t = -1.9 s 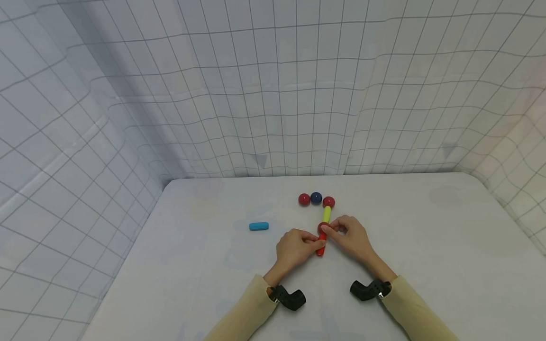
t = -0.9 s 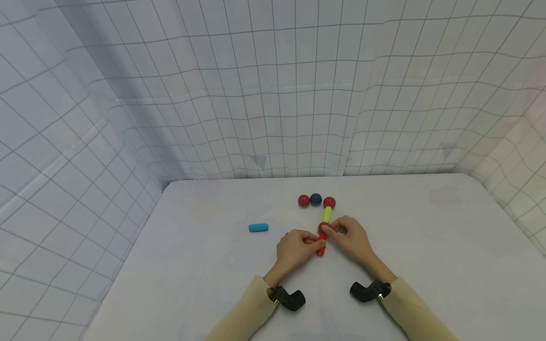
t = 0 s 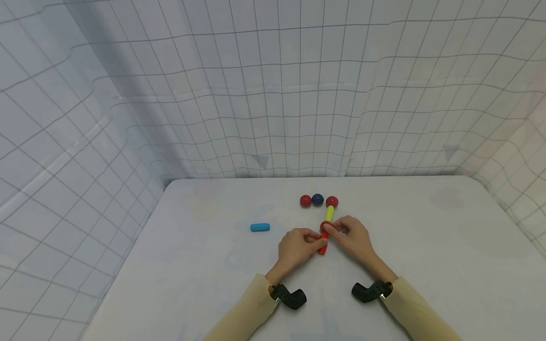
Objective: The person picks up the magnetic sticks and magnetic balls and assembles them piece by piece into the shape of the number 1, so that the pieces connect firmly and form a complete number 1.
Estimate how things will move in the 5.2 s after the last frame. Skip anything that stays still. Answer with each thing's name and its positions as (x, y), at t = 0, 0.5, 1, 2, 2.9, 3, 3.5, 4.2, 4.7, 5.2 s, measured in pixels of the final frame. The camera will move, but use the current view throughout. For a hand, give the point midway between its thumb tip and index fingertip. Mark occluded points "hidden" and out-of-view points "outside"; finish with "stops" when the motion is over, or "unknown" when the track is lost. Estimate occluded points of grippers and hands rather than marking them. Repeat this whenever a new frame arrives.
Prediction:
red magnetic ball: (305, 201) (305, 201) (305, 201) (305, 201) (306, 202) (305, 202) (303, 205) (302, 211) (300, 216) (300, 218)
left hand: (314, 239) (313, 237) (304, 228) (301, 200) (300, 200) (300, 200) (298, 203) (295, 208) (294, 214) (293, 216)

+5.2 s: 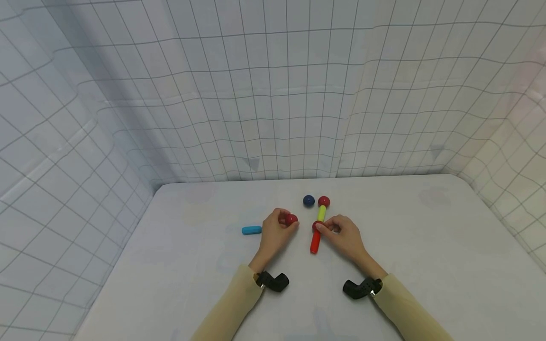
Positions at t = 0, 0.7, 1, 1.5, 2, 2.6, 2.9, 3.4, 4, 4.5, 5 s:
red magnetic ball: (292, 220) (291, 225) (293, 229) (295, 233) (296, 238) (298, 243) (299, 245) (301, 248) (301, 250) (303, 252) (305, 254)
left hand: (285, 218) (286, 225) (288, 228) (289, 231) (290, 237) (291, 242) (292, 244) (293, 247) (293, 251) (295, 253) (297, 255)

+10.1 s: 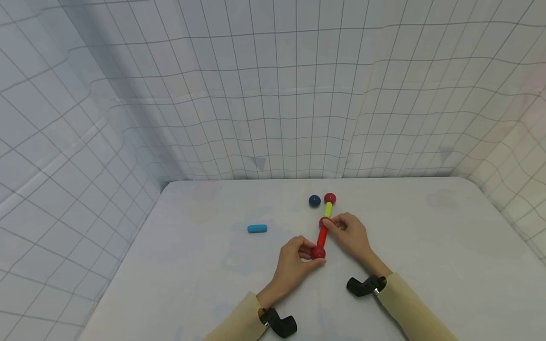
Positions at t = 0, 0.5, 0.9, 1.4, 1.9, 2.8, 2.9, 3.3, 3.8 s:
left hand: (311, 254) (312, 252) (312, 251) (299, 241) (271, 224) (256, 226) (255, 227) stops

